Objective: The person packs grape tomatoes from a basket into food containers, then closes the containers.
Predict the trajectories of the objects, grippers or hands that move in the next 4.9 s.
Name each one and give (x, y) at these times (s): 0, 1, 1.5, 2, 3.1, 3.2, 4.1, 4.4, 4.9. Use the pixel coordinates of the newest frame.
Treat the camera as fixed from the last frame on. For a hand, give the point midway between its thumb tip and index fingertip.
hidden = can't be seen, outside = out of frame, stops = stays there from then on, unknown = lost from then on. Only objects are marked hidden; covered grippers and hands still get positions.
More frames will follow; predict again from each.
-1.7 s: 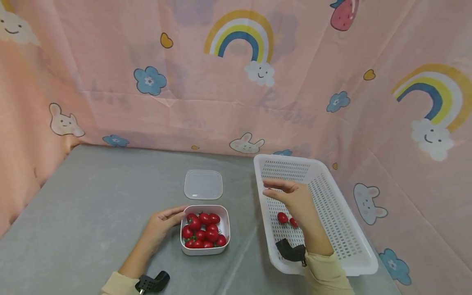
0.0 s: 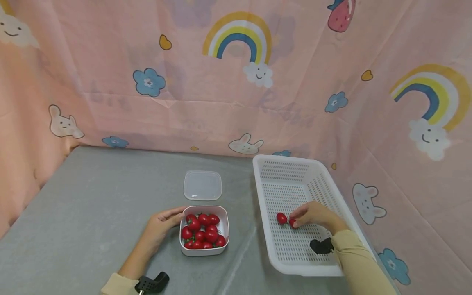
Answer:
red grape tomato: (293, 222) (269, 192) (238, 197) (214, 210) (205, 225) (205, 225) hidden hidden hidden
right hand: (297, 220) (276, 188) (244, 196) (219, 208) (221, 208) (231, 199) (281, 191) (286, 200) (285, 213)

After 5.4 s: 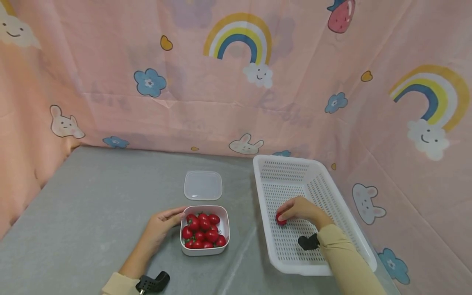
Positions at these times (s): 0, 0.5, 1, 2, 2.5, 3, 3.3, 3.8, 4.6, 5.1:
red grape tomato: (281, 219) (272, 188) (237, 192) (213, 210) (211, 213) hidden hidden hidden hidden hidden
left hand: (194, 211) (194, 211) (194, 211) (194, 211) (194, 211) (193, 209) (188, 186) (191, 173) (193, 179) (189, 170)
right hand: (283, 216) (278, 185) (243, 188) (216, 209) (216, 212) (223, 175) (229, 167) (230, 179) (229, 180) (228, 172)

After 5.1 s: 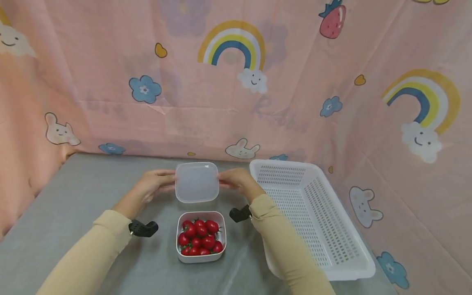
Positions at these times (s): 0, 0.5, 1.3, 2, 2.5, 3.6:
translucent plastic lid: (197, 182) (200, 189) (202, 204) (202, 218) (201, 226) (200, 233)
left hand: (185, 175) (187, 184) (187, 205) (188, 217) (188, 219) (187, 228)
right hand: (225, 176) (230, 183) (235, 203) (233, 214) (231, 219) (231, 227)

